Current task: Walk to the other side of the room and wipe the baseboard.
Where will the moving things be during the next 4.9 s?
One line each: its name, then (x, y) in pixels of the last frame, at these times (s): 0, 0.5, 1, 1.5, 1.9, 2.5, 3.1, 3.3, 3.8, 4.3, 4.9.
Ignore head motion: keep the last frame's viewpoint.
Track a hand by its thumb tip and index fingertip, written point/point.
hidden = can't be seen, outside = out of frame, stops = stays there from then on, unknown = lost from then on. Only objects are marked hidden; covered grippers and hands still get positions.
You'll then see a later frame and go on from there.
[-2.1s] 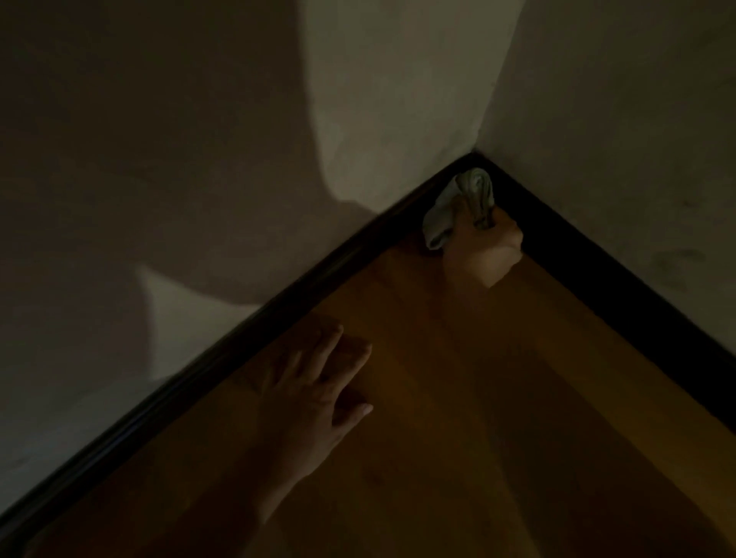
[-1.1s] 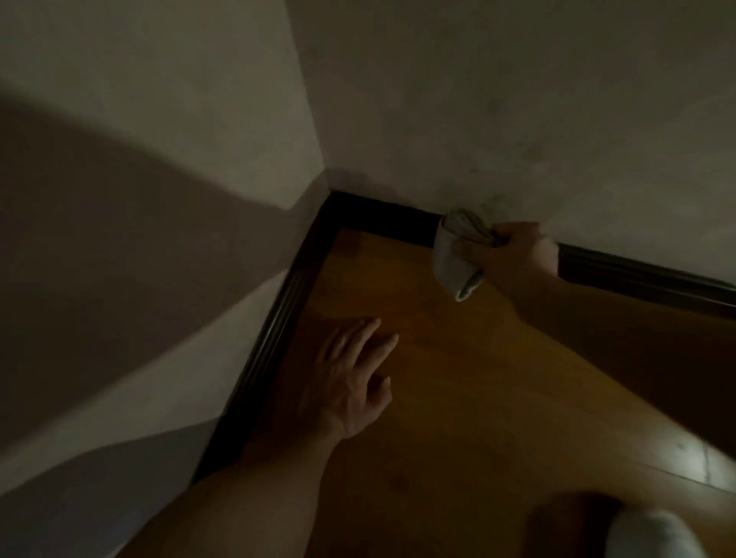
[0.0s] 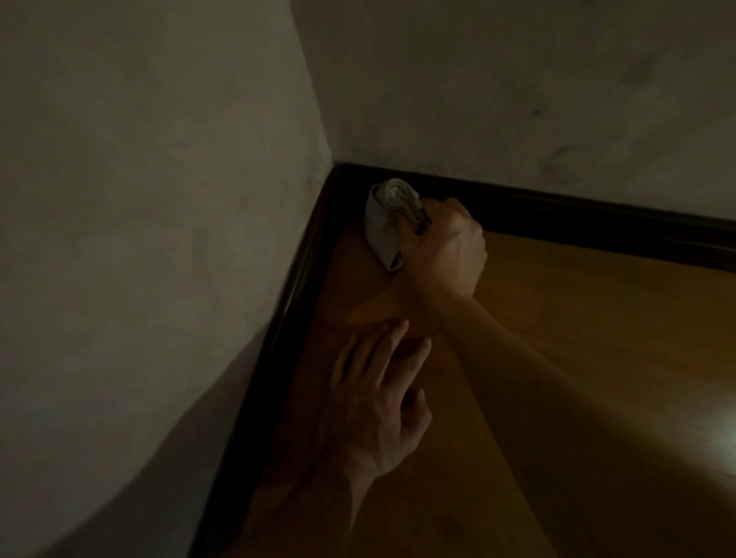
folded gray rag: (391, 219) (444, 227) (457, 229) (462, 231) (455, 229) (515, 239) (519, 240) (579, 251) (571, 249) (515, 238) (602, 253)
right hand: (400, 216)/(415, 228) (456, 220)/(468, 232) (470, 224)/(482, 234) (477, 225)/(488, 236) (469, 223)/(479, 238) (529, 235)/(541, 247) (537, 238)/(546, 246) (603, 247)/(610, 255) (594, 243)/(600, 250) (530, 237)/(542, 246) (627, 250)/(632, 253)

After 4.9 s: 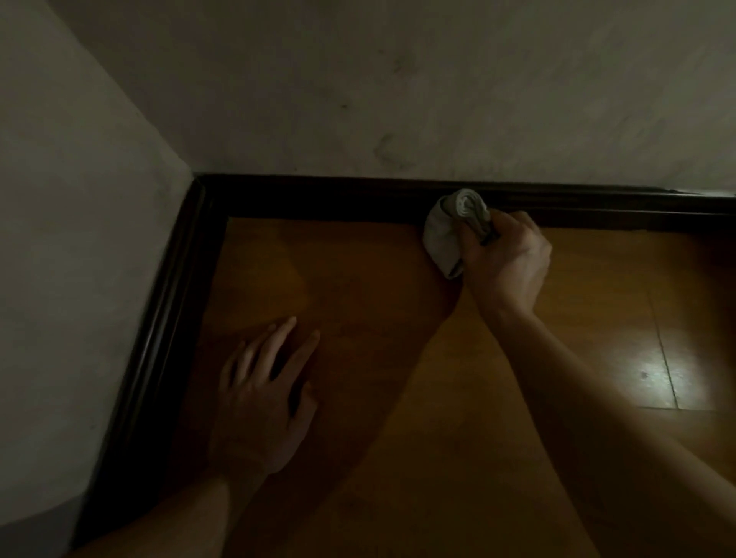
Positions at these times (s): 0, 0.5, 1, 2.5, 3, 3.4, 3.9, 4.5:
folded gray rag: (453, 228) (456, 229) (478, 230) (555, 233) (518, 231) (490, 231) (569, 233) (562, 233)
left hand: (310, 384)/(314, 337) (311, 388)/(316, 339) (329, 380)/(332, 330) (429, 383)/(439, 327) (432, 377)/(435, 323) (473, 375)/(479, 315) (502, 367)/(500, 307) (517, 359)/(492, 306)
right hand: (469, 222)/(479, 224) (473, 222)/(481, 234) (491, 223)/(500, 233) (577, 225)/(577, 233) (538, 227)/(542, 234) (503, 224)/(512, 230) (589, 226)/(591, 228) (581, 225)/(582, 227)

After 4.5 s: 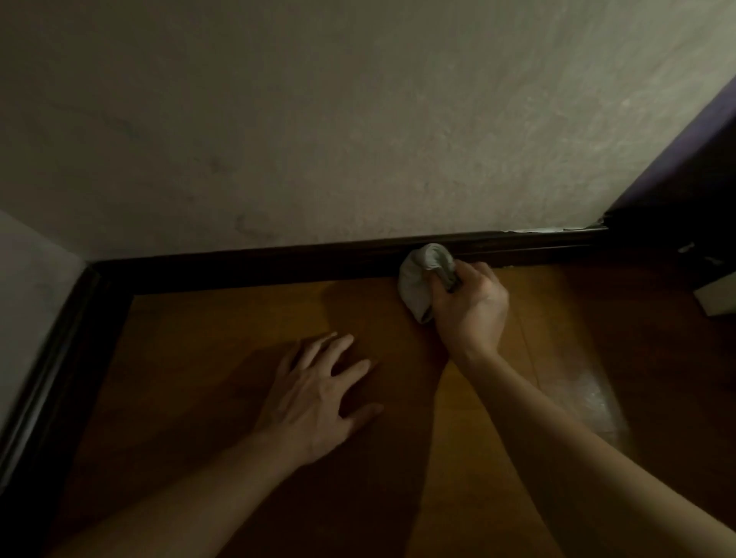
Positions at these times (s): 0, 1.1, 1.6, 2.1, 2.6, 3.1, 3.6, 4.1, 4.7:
folded gray rag: (424, 278) (455, 275) (498, 272) (512, 271) (470, 275) (487, 273) (535, 269) (505, 272) (557, 266)
left hand: (383, 403)/(374, 353) (403, 392)/(396, 337) (406, 393)/(401, 334) (410, 393)/(403, 334) (405, 391)/(396, 340) (452, 384)/(439, 336) (460, 383)/(455, 331) (460, 383)/(448, 340) (461, 383)/(455, 334)
right hand: (435, 271)/(442, 271) (465, 266)/(474, 270) (510, 263)/(515, 262) (527, 261)/(533, 268) (485, 268)/(489, 271) (499, 264)/(505, 268) (553, 259)/(555, 264) (516, 262)/(523, 263) (573, 257)/(575, 263)

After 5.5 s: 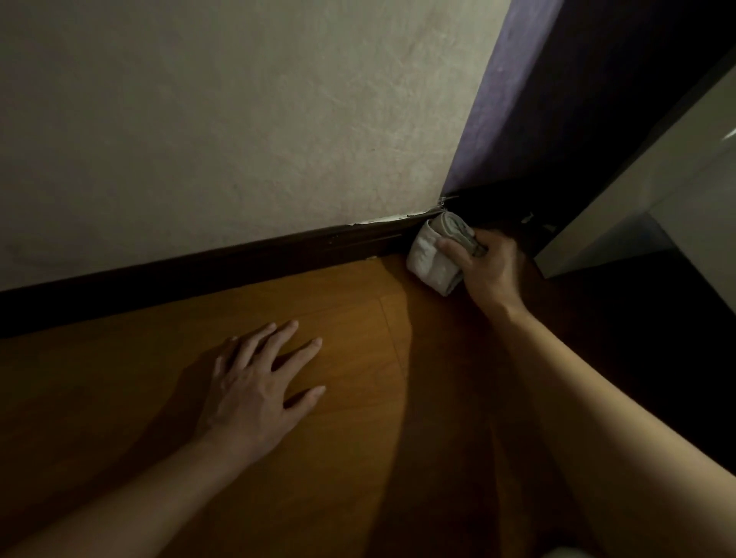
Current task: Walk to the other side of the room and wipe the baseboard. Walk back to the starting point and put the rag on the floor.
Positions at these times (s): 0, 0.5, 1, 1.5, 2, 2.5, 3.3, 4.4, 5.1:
folded gray rag: (439, 252) (444, 248) (363, 265) (471, 240) (330, 282) hidden hidden hidden hidden
left hand: (321, 386)/(319, 336) (321, 384)/(321, 334) (317, 384)/(318, 338) (321, 380)/(320, 330) (229, 365)/(210, 308) unknown
right hand: (437, 241)/(447, 246) (443, 240)/(454, 236) (365, 252)/(375, 245) (473, 230)/(489, 236) (334, 271)/(337, 266) unknown

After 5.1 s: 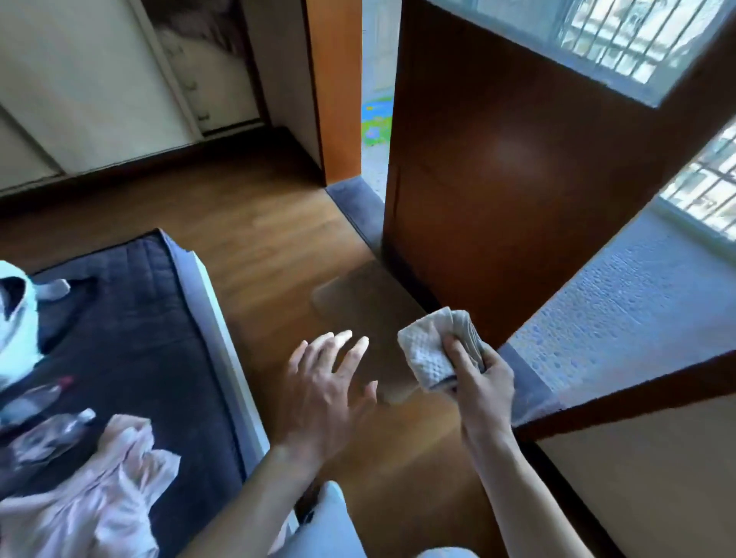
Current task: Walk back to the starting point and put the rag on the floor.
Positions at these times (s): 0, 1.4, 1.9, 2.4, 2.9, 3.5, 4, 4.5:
folded gray rag: (439, 349) (255, 117) (185, 68) (143, 46) (87, 20) outside outside outside
left hand: (373, 380)/(362, 347) (228, 144)/(213, 137) (162, 98)/(151, 92) (127, 69)/(115, 68) (82, 50)/(64, 49) outside outside outside
right hand: (445, 341)/(441, 347) (253, 109)/(256, 117) (184, 62)/(187, 69) (140, 38)/(146, 48) (81, 13)/(87, 21) outside outside outside

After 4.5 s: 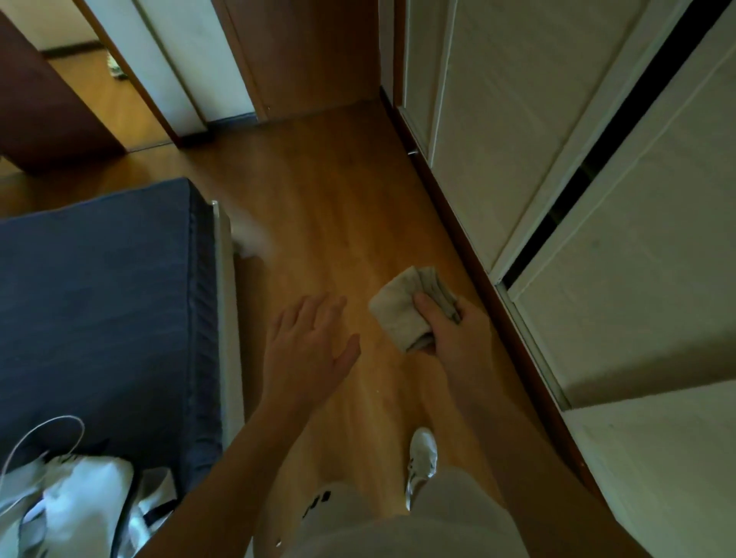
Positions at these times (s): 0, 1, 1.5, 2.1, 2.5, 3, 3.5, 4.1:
folded gray rag: (412, 307) (262, 105) (255, 59) outside outside outside outside outside
left hand: (354, 336)/(337, 302) (229, 138)/(219, 127) (230, 85)/(221, 75) (225, 25)/(213, 19) (192, 15)/(180, 10) outside outside outside
right hand: (416, 294)/(416, 291) (262, 94)/(266, 100) (255, 51)/(257, 54) outside outside outside outside outside

